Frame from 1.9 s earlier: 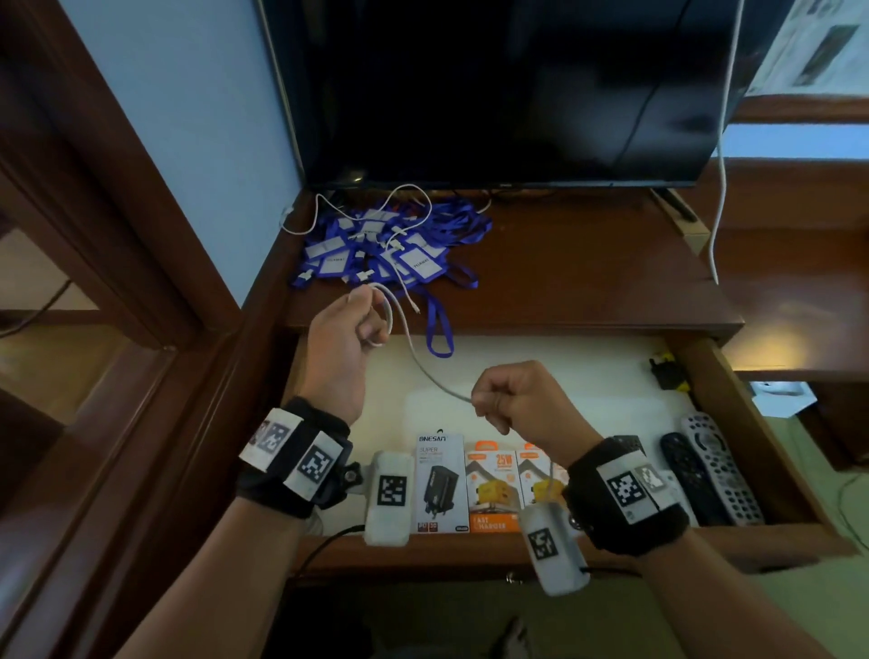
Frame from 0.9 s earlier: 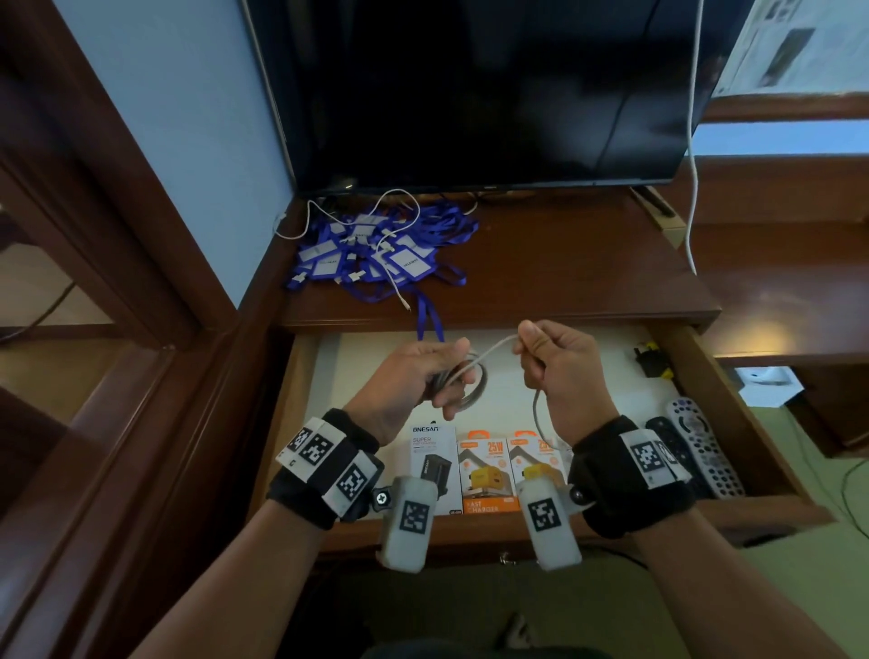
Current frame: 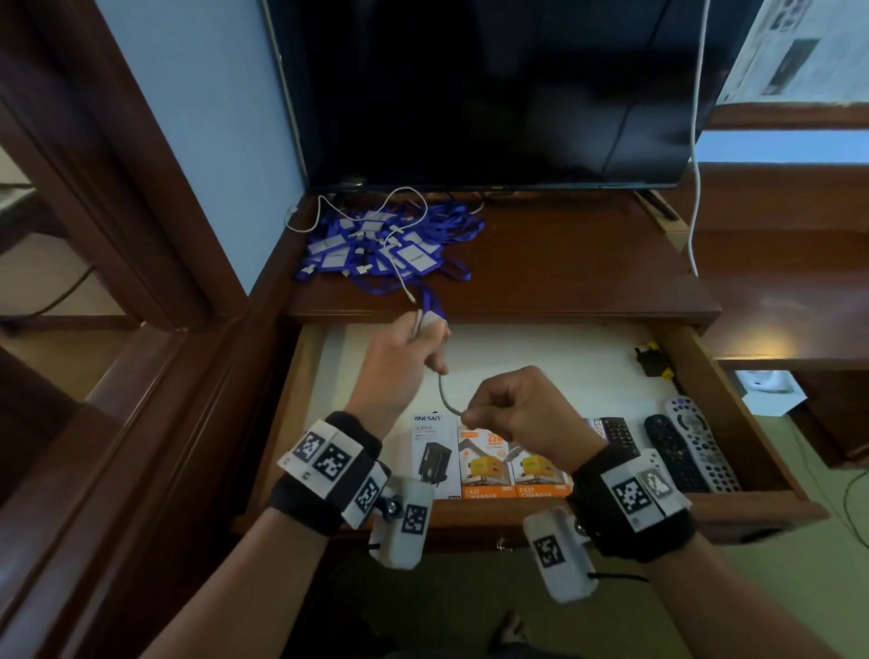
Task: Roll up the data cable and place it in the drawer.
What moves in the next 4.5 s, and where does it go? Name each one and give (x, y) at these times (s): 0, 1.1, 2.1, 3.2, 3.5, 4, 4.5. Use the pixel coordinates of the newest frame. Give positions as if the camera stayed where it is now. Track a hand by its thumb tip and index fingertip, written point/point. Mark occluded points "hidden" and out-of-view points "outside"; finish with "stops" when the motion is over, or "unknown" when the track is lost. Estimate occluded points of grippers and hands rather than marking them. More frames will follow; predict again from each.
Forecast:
white data cable: (432, 353) (464, 357) (450, 259) (425, 218) (431, 230) (446, 247) (436, 280)
left hand: (435, 321)/(448, 341) (478, 311)/(472, 328) (443, 252)/(451, 238) (415, 212)/(411, 192) (424, 222)/(426, 201) (434, 237)/(444, 212) (429, 283)/(432, 261)
right hand: (460, 414)/(469, 423) (469, 343)/(478, 348) (471, 242)/(467, 247) (450, 190)/(425, 217) (445, 220)/(437, 222) (456, 247)/(456, 228) (442, 281)/(448, 265)

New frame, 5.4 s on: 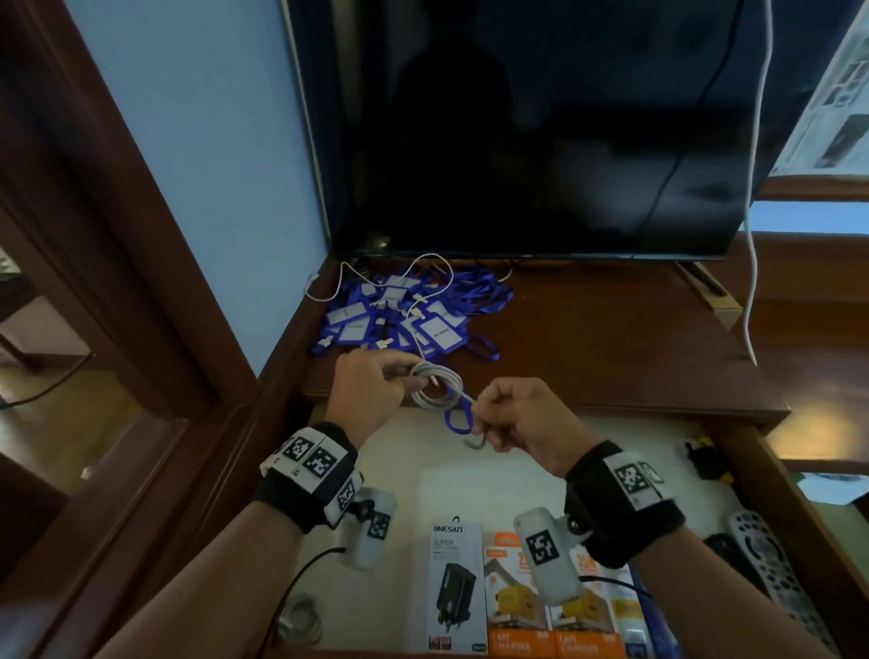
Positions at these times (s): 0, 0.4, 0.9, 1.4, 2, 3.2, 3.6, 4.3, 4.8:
white data cable: (437, 386) (452, 421) (493, 444) (563, 447) (552, 448) (443, 460) (364, 494) (346, 536) hidden
left hand: (423, 381)/(426, 360) (440, 425)/(446, 416) (474, 451)/(473, 447) (527, 445)/(526, 437) (511, 448)/(515, 441) (435, 452)/(435, 468) (367, 495)/(359, 502) (333, 548)/(356, 526) (334, 567)/(339, 560)
right hand: (476, 411)/(481, 415) (478, 433)/(476, 445) (493, 447)/(497, 455) (559, 455)/(555, 456) (546, 444)/(550, 447) (448, 460)/(446, 461) (421, 422)/(418, 423) (426, 398)/(430, 374) (424, 393)/(420, 387)

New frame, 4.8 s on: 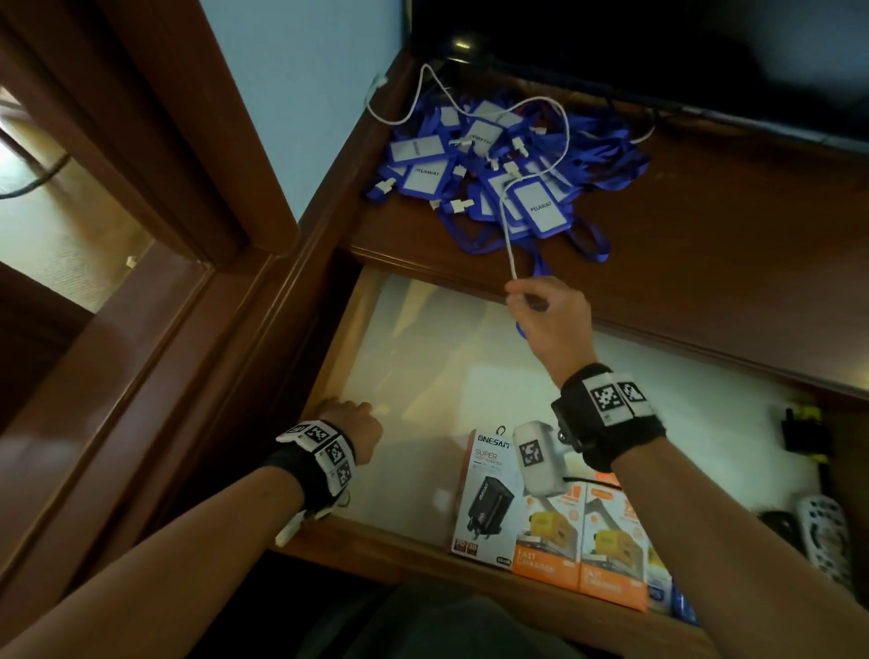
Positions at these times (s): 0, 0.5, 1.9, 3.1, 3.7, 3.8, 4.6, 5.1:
white data cable: (536, 103) (539, 149) (557, 250) (608, 233) (629, 338) (626, 335) (582, 286) (507, 342)
left hand: (368, 447)/(373, 437) (481, 354)/(487, 287) (474, 48)/(469, 56) (707, 230)/(706, 236) (547, 332)/(549, 345) (546, 321)/(549, 345) (637, 317)/(665, 357) (505, 316)/(520, 355)
right hand: (513, 297)/(507, 285) (519, 358)/(520, 337) (795, 494)/(784, 485) (751, 288)/(755, 309) (841, 417)/(860, 434) (846, 421)/(858, 435) (668, 470)/(691, 483) (606, 402)/(609, 424)

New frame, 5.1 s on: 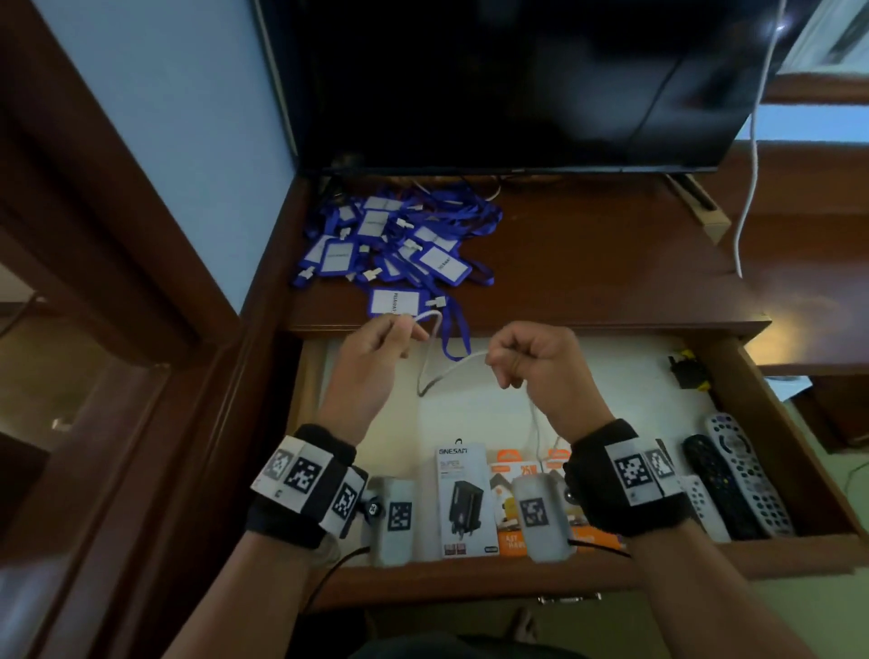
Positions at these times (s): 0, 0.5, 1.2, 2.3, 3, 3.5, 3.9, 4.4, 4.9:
white data cable: (437, 364) (382, 375) (442, 381) (394, 353) (430, 376) (453, 411) (401, 374) (357, 328) (412, 378)
left hand: (404, 318)/(423, 341) (341, 342)/(373, 373) (421, 354)/(437, 388) (353, 323)/(379, 333) (421, 342)/(447, 368) (450, 363)/(464, 402) (385, 336)/(387, 372) (329, 309)/(339, 320) (403, 350)/(432, 366)
right hand: (490, 355)/(492, 365) (416, 320)/(413, 335) (510, 336)/(508, 348) (460, 411)/(460, 413) (454, 373)/(441, 372) (458, 373)/(486, 380) (483, 380)/(498, 377) (474, 381)/(482, 386) (445, 400)/(445, 416)

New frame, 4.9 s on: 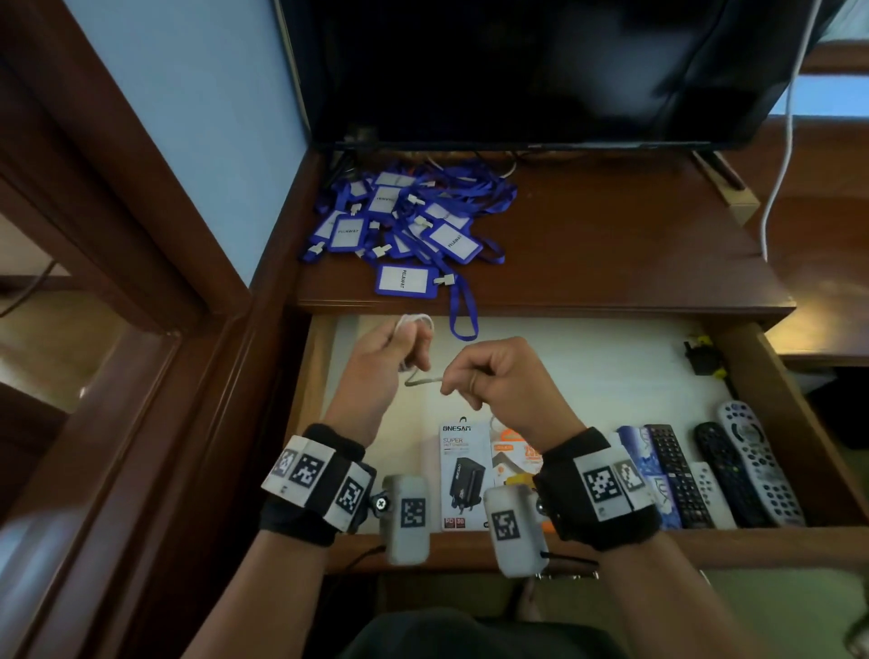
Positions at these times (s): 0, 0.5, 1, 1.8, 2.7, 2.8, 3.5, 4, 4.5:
white data cable: (414, 351) (462, 377) (385, 310) (434, 350) (401, 315) (402, 315) (437, 359) (444, 384) (446, 372)
left hand: (406, 322)/(435, 339) (445, 344)/(464, 378) (360, 285)/(375, 300) (430, 328)/(452, 349) (382, 291)/(404, 310) (388, 293)/(413, 314) (446, 329)/(464, 361) (450, 331)/(452, 383) (446, 327)/(462, 333)
right hand: (447, 373)/(445, 388) (479, 336)/(477, 349) (475, 367)/(491, 378) (455, 339)/(458, 356) (470, 371)/(479, 379) (460, 384)/(462, 389) (462, 340)/(466, 343) (442, 363)/(443, 374) (456, 345)/(464, 376)

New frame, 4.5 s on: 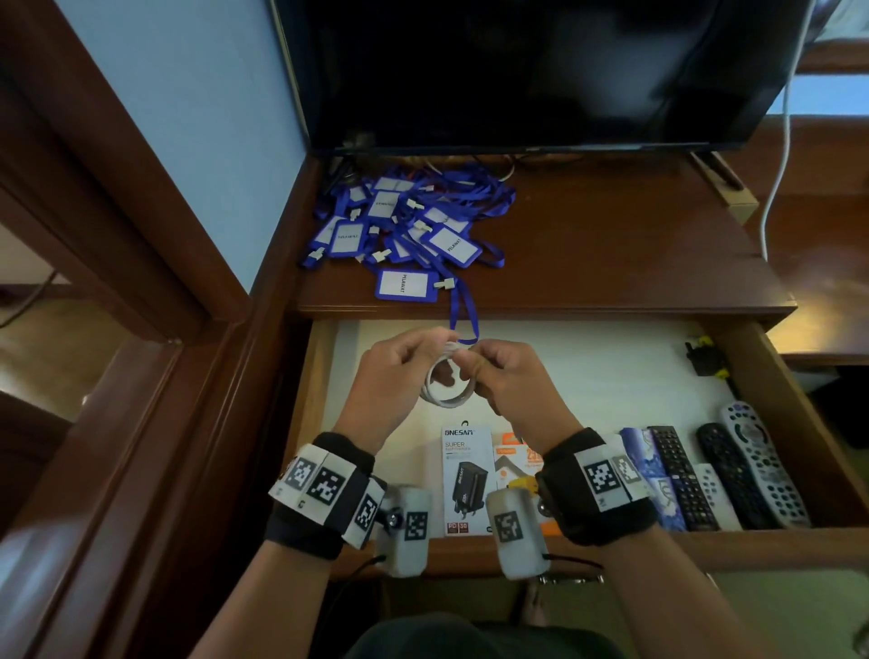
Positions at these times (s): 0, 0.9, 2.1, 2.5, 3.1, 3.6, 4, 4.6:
white data cable: (447, 376) (451, 401) (453, 359) (449, 366) (444, 367) (441, 367) (424, 369) (437, 366)
left hand: (446, 332)/(463, 337) (452, 391)/(461, 371) (445, 346)/(452, 327) (436, 352)/(445, 333) (432, 358)/(444, 337) (445, 354)/(443, 335) (425, 356)/(420, 334) (431, 360)/(434, 336)
right hand: (456, 349)/(465, 380) (485, 355)/(490, 357) (460, 346)/(453, 349) (452, 359)/(449, 344) (449, 368)/(453, 342) (445, 376)/(454, 353) (440, 375)/(452, 390) (456, 353)/(457, 367)

